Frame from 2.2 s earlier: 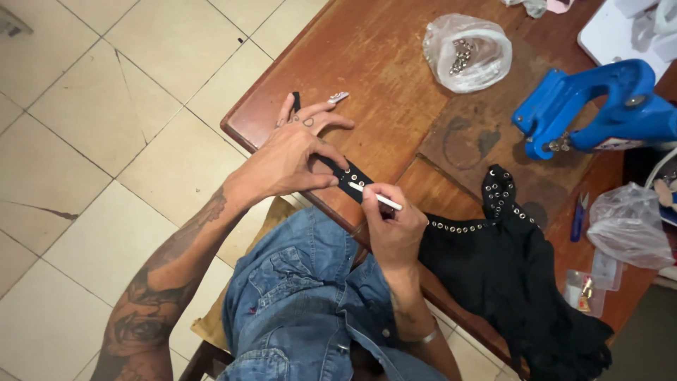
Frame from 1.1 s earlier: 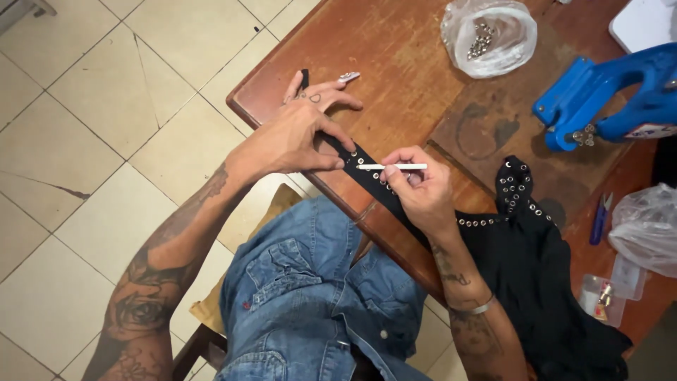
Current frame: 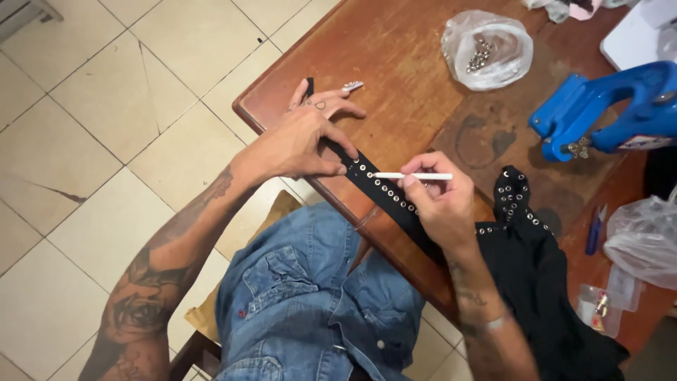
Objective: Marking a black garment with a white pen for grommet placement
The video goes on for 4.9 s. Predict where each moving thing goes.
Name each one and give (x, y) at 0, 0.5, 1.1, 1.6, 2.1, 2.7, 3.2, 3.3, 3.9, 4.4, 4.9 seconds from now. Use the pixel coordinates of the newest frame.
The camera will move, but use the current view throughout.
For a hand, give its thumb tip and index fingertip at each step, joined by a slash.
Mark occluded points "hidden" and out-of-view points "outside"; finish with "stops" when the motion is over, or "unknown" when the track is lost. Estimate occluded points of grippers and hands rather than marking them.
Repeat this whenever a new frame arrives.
white marking pen: (414, 176) (402, 171) (393, 187) (419, 177) (411, 185) (404, 187) (424, 187) (423, 192) (417, 193) (409, 205) (432, 187)
right hand: (406, 172)/(406, 168) (395, 174)/(395, 174) (386, 185)/(386, 183) (412, 177)/(410, 173) (403, 183)/(402, 184) (397, 185)/(399, 187) (418, 188)/(418, 186) (416, 191)/(416, 190) (411, 192)/(408, 194) (400, 197)/(402, 200) (423, 186)/(428, 179)

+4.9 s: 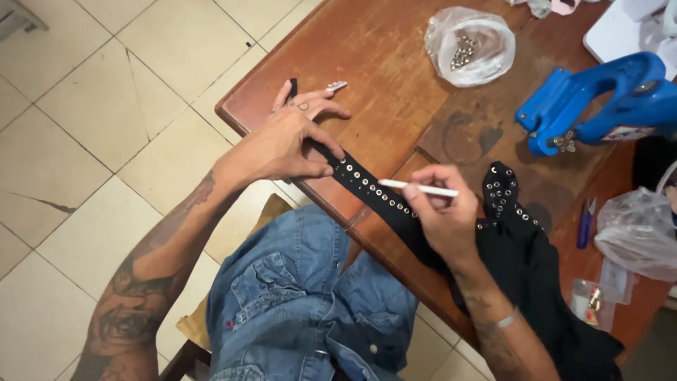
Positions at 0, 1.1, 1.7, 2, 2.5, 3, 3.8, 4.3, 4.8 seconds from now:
white marking pen: (418, 187) (400, 198) (413, 204) (420, 199) (426, 189) (413, 191) (411, 188) (410, 186) (406, 194)
left hand: (331, 176)/(347, 158) (332, 176)/(347, 159) (331, 176)/(347, 158) (332, 176)/(348, 158) (350, 175)/(354, 160) (381, 200)/(361, 160) (348, 167)/(336, 137) (359, 214)/(365, 202) (361, 210)/(370, 195)
right hand: (409, 186)/(413, 179) (392, 196)/(392, 192) (406, 202)/(407, 203) (416, 197)/(416, 195) (427, 192)/(418, 181) (397, 189)/(400, 183) (405, 186)/(402, 186) (400, 187)/(400, 188) (392, 191)/(393, 189)

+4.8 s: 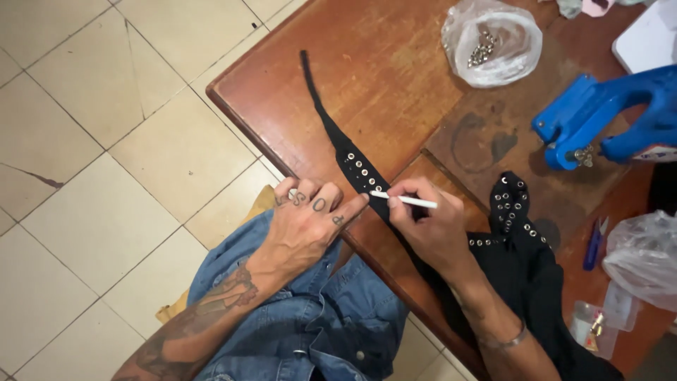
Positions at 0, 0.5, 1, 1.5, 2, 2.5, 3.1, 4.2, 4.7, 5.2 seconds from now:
white marking pen: (404, 199) (417, 200) (420, 201) (413, 206) (417, 205) (425, 212) (421, 208) (426, 214) (426, 218) (437, 216)
left hand: (354, 214)/(365, 197) (349, 215)/(367, 197) (355, 214)/(376, 202) (355, 214)/(377, 201) (353, 214)/(378, 202) (355, 214)/(381, 202) (354, 214)/(381, 202) (360, 227)/(387, 224) (363, 230)/(382, 220) (363, 229)/(378, 222)
right hand: (390, 195)/(391, 192) (408, 194)/(408, 187) (411, 200)/(414, 196) (401, 204)/(402, 202) (408, 199)/(410, 199) (415, 201)/(416, 203) (411, 203)/(411, 205) (414, 214)/(416, 211) (413, 216)/(415, 214) (424, 210)/(426, 206)

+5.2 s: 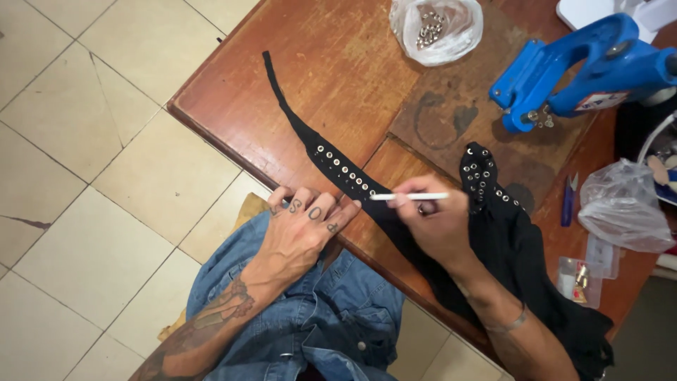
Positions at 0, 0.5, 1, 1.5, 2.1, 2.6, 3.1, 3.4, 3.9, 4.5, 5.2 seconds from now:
white marking pen: (410, 197) (413, 202) (412, 203) (408, 206) (398, 220) (421, 210) (414, 214) (412, 216) (415, 198) (419, 221) (416, 218)
left hand: (341, 220)/(355, 211) (344, 226)/(367, 209) (340, 220)/(362, 220) (345, 226)/(363, 216) (345, 230)/(361, 217) (347, 231)/(369, 215) (346, 230)/(367, 218) (345, 231)/(368, 214) (346, 229)/(367, 218) (352, 239)/(372, 223) (352, 238)/(373, 221)
right hand: (396, 193)/(398, 189) (404, 200)/(402, 198) (405, 200)/(402, 199) (398, 204)/(396, 201) (391, 213)/(388, 210) (410, 210)/(411, 207) (400, 213)/(401, 210) (399, 214)/(399, 211) (403, 205)/(403, 201) (405, 219)/(406, 215) (401, 218)/(401, 214)

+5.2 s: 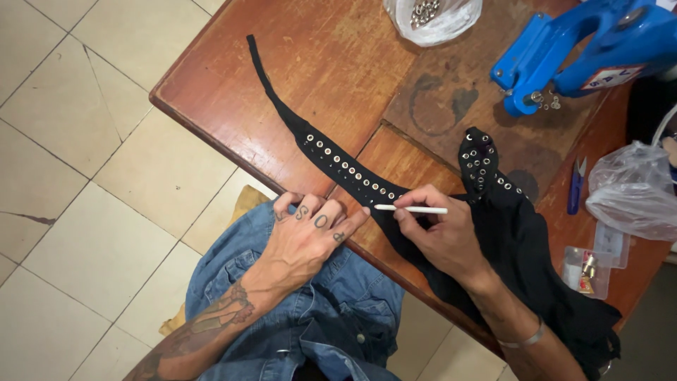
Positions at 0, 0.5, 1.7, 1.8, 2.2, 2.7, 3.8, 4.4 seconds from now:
white marking pen: (410, 208) (440, 204) (402, 181) (401, 181) (394, 190) (431, 172) (399, 164) (405, 171)
black garment with grommets: (481, 236) (480, 237) (468, 221) stops
left hand: (345, 230)/(367, 212) (338, 203)/(359, 173) (333, 205)/(355, 185) (332, 205)/(356, 184) (330, 208)/(355, 185) (331, 210)/(357, 185) (348, 210)/(359, 189) (345, 211)/(360, 187)
right hand: (395, 208)/(395, 204) (427, 210)/(412, 201) (395, 179)/(393, 181) (395, 179)/(392, 180) (385, 190)/(385, 187) (420, 174)/(423, 167) (387, 158)/(390, 169) (398, 162)/(398, 172)

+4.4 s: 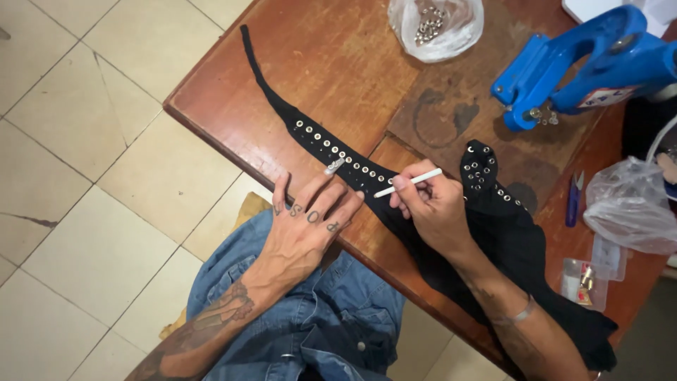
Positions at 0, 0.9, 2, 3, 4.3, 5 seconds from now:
white marking pen: (408, 183) (438, 218) (473, 97) (386, 105) (378, 118) (377, 92)
black garment with grommets: (469, 233) (470, 233) (468, 240) (411, 214) (409, 208) (397, 195)
left hand: (349, 221)/(364, 198) (351, 194)/(357, 146) (442, 202)/(424, 171) (317, 149)/(320, 130) (303, 11)/(310, 9) (307, 138)/(324, 129)
right hand: (401, 175)/(401, 184) (410, 235)/(403, 219) (425, 128)/(436, 113) (355, 118)/(357, 104) (343, 154)/(351, 115) (378, 80)/(362, 82)

